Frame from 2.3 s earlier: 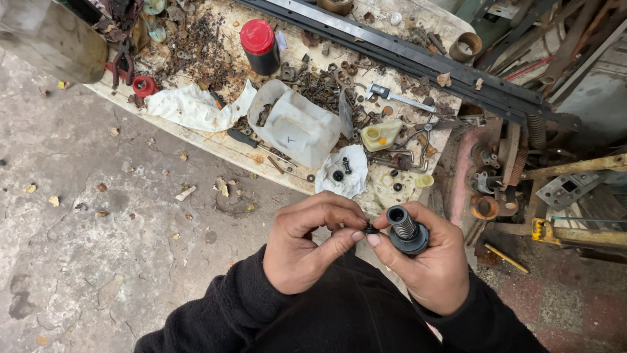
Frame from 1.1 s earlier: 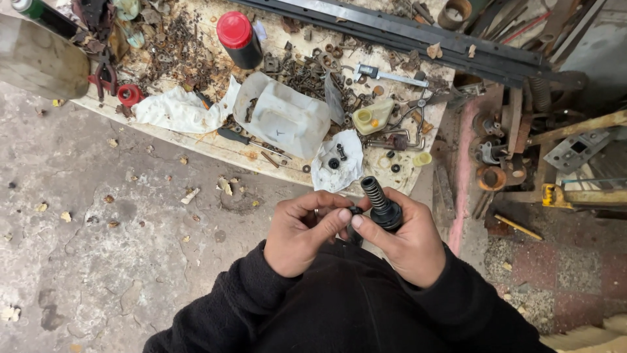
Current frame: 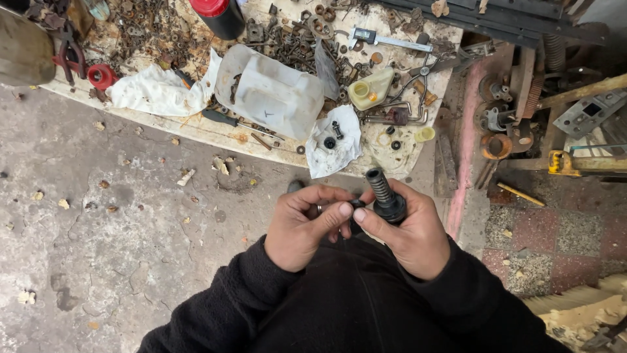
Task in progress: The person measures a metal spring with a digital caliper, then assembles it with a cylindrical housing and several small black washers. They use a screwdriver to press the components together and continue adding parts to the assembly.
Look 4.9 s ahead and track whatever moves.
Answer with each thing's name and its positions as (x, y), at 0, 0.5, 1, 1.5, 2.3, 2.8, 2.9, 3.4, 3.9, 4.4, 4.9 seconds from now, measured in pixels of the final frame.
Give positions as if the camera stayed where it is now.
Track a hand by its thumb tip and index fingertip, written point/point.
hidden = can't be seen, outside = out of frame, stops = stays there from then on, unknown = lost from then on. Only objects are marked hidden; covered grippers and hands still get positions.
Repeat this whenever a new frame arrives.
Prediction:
black cylindrical piston with metal spring: (385, 196) (375, 217) (369, 210) (375, 208) (380, 195) (376, 188) (374, 192) (364, 190) (363, 194) (362, 194) (367, 199)
thin black rubber washer: (357, 204) (354, 217) (350, 204) (357, 208) (362, 194) (360, 181) (360, 183) (354, 182) (354, 185) (353, 185) (359, 188)
small black rubber seal ring: hidden hidden hidden hidden (333, 114) (342, 116) (342, 118) (341, 123) (342, 122) (343, 120) (317, 130)
left hand: (346, 207)/(352, 201) (347, 215)/(350, 214) (345, 196)/(345, 195) (323, 166)/(324, 163) (323, 148)/(328, 146) (342, 171)/(343, 161) (341, 172)/(344, 163) (343, 177)/(340, 170) (343, 177)/(340, 172) (341, 176)/(340, 170) (307, 162)/(311, 159)
right hand: (359, 216)/(363, 205) (357, 225)/(360, 219) (353, 214)/(356, 212) (359, 211)/(362, 209) (363, 198)/(367, 194) (358, 189)/(365, 174) (359, 192)/(366, 173) (358, 193)/(357, 175) (357, 196)/(356, 178) (356, 195)/(355, 179) (359, 197)/(363, 180)

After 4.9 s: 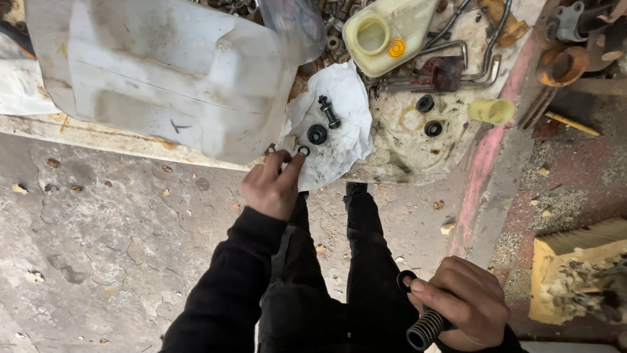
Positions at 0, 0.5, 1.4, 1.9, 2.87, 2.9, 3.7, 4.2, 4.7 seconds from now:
black cylindrical piston with metal spring: (430, 327) (429, 311) (430, 310) (418, 326) (412, 333) (412, 333) (414, 320) (417, 321) (406, 332)
thin black rubber washer: (407, 280) (408, 268) (409, 267) (400, 280) (393, 288) (393, 288) (396, 277) (398, 278) (389, 288)
small black rubber seal ring: (316, 134) (316, 134) (317, 130) (371, 277) (372, 286) (372, 286) (314, 152) stops
left hand: (295, 162)/(302, 156) (308, 175)/(303, 168) (318, 143)/(315, 131) (359, 287)/(367, 284) (364, 285)/(372, 295) (363, 284)/(371, 294) (308, 168)/(316, 155) (334, 227)/(338, 222) (376, 290)/(377, 289)
right hand: (406, 290)/(419, 278) (407, 279)/(421, 263) (407, 275)/(421, 263) (405, 287)/(409, 282) (404, 300)/(400, 291) (404, 300)/(400, 290) (401, 286)/(403, 277) (401, 283)/(406, 278) (396, 294)/(395, 292)

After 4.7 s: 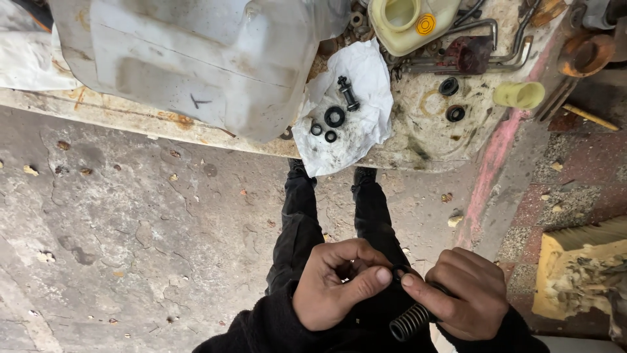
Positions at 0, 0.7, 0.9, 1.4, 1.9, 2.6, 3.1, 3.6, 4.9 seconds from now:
black cylindrical piston with metal spring: (416, 317) (410, 318) (408, 315) (409, 313) (407, 312) (407, 311) (411, 322) outside outside
thin black rubber washer: (400, 274) (394, 274) (393, 273) (394, 271) (393, 270) (393, 269) (397, 276) (402, 302) outside
left hand: (386, 275)/(387, 275) (382, 274)/(382, 279) (381, 272)/(382, 278) (381, 269)/(382, 276) (380, 269)/(383, 275) (379, 268)/(382, 274) (383, 273)/(386, 280) (388, 297)/(389, 304) outside
right hand: (406, 280)/(407, 277) (403, 284)/(403, 276) (402, 281)/(402, 274) (402, 278)/(401, 271) (403, 276)/(401, 270) (403, 275)/(401, 269) (406, 285)/(407, 280) (413, 310)/(412, 315) outside

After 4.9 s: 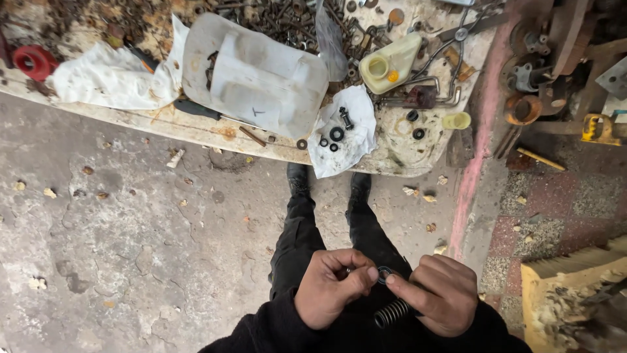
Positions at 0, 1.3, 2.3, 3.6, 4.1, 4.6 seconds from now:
black cylindrical piston with metal spring: (397, 311) (428, 261) (448, 265) (526, 319) outside outside
thin black rubber washer: (384, 275) (414, 233) (434, 237) (472, 296) outside outside
short black spool-shaped piston: (346, 119) (339, 122) (343, 119) outside outside outside
left hand: (373, 272)/(376, 281) (342, 123)/(333, 131) (347, 125)/(339, 124) outside outside outside
right hand: (391, 299)/(390, 276) (417, 245)/(422, 230) (433, 247)/(445, 233) (473, 309)/(490, 302) outside/(490, 347) outside

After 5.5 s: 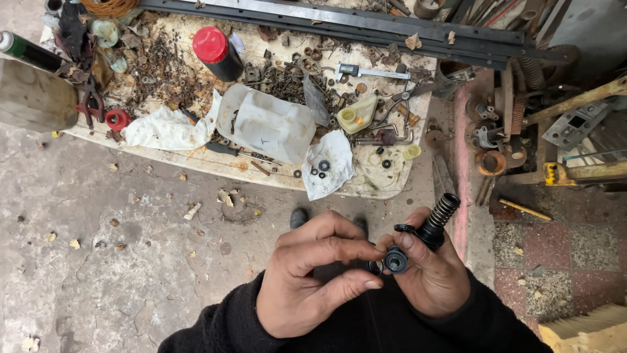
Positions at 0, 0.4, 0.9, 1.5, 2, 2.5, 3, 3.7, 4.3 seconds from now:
black cylindrical piston with metal spring: (436, 223) (436, 223) (435, 224) (435, 220) (431, 215) (421, 201) (460, 223) (466, 230) (449, 222)
thin black rubber washer: (405, 228) (403, 228) (400, 228) (400, 221) (397, 216) (394, 199) (435, 218) (439, 224) (422, 219)
short black spool-shaped piston: (391, 262) (389, 262) (388, 259) (390, 249) (388, 239) (378, 167) (339, 154) (333, 161) (336, 153)
left hand: (375, 286)/(377, 257) (380, 285)/(381, 257) (383, 283)/(386, 252) (378, 265)/(381, 245) (381, 252)/(382, 230) (362, 182)/(365, 173) (337, 146)/(333, 148) (330, 151)/(322, 157) (350, 181)/(344, 185)
right hand: (408, 239)/(409, 223) (406, 240)/(410, 223) (405, 240)/(409, 222) (406, 234)/(409, 216) (401, 228)/(405, 213) (396, 208)/(400, 198) (437, 224)/(441, 215) (440, 232)/(446, 223) (424, 225)/(429, 218)

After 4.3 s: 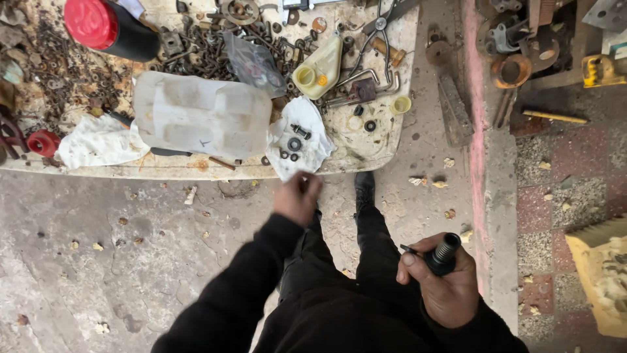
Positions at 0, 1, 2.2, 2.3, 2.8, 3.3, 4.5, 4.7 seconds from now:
black cylindrical piston with metal spring: (444, 254) (345, 304) (351, 316) (352, 314) (353, 304) (349, 302) (342, 286) (346, 284)
thin black rubber washer: (409, 249) (298, 319) (301, 332) (302, 331) (308, 322) (310, 320) (308, 302) (310, 301)
left hand: (320, 179)/(315, 181) (268, 341)/(267, 331) outside/(269, 352) (277, 352)/(271, 352) (284, 348)/(277, 337) (285, 340)/(284, 331) (291, 314)/(297, 306) (293, 314)/(298, 307)
right hand: (411, 257)/(418, 248) (317, 318)/(320, 306) (322, 324)/(323, 312) (323, 322)/(325, 310) (327, 315)/(329, 304) (323, 317)/(324, 304) (317, 308)/(319, 297) (321, 304)/(322, 293)

